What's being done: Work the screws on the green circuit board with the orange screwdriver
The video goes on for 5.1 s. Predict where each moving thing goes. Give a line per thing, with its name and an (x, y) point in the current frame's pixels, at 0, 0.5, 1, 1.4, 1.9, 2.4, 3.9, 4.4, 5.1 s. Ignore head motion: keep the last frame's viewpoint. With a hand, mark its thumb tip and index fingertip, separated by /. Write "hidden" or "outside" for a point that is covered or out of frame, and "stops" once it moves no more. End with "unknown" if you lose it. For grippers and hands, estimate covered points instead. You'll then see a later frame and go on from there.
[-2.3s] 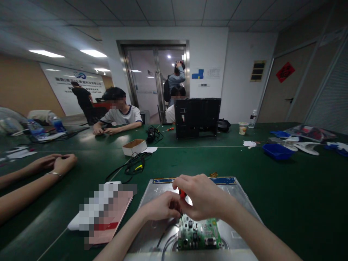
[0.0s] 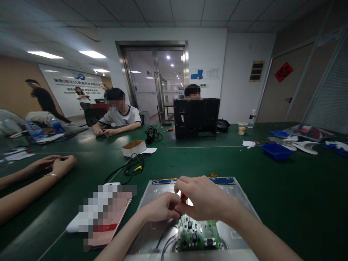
right hand: (179, 205)/(181, 198) (178, 198)/(183, 193) (182, 204)/(179, 197) (179, 196)/(186, 195) (185, 206)/(185, 197) (175, 198)/(185, 196) (180, 199)/(176, 187) (179, 196)/(181, 191) (181, 196)/(182, 190)

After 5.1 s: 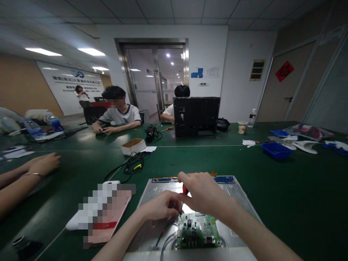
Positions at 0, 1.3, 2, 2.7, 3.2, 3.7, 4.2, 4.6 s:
right hand: (181, 195)/(182, 188) (179, 198)/(180, 191) (178, 199)/(179, 190) (181, 199)/(178, 189) (177, 198)/(181, 192) (175, 201)/(181, 194) (181, 197)/(178, 189) (182, 200)/(180, 192)

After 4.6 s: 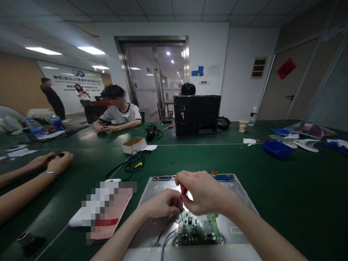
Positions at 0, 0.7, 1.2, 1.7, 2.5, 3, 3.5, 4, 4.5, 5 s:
right hand: (182, 198)/(180, 190) (178, 194)/(183, 190) (179, 194)/(179, 190) (175, 189)/(184, 187) (176, 194)/(181, 187) (179, 195)/(178, 190) (174, 201)/(178, 193) (182, 199)/(177, 188) (183, 192)/(182, 187) (179, 191)/(183, 190)

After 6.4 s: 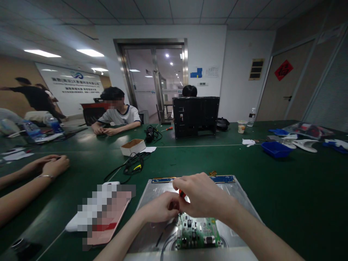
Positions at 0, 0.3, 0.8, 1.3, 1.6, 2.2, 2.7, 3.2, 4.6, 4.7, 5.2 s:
right hand: (180, 198)/(180, 194) (175, 197)/(181, 195) (174, 202)/(179, 196) (177, 202)/(177, 197) (175, 197)/(181, 196) (175, 196)/(182, 195) (173, 199)/(182, 195) (174, 200)/(180, 195) (175, 198)/(180, 193) (178, 197)/(178, 192) (180, 195)/(179, 190)

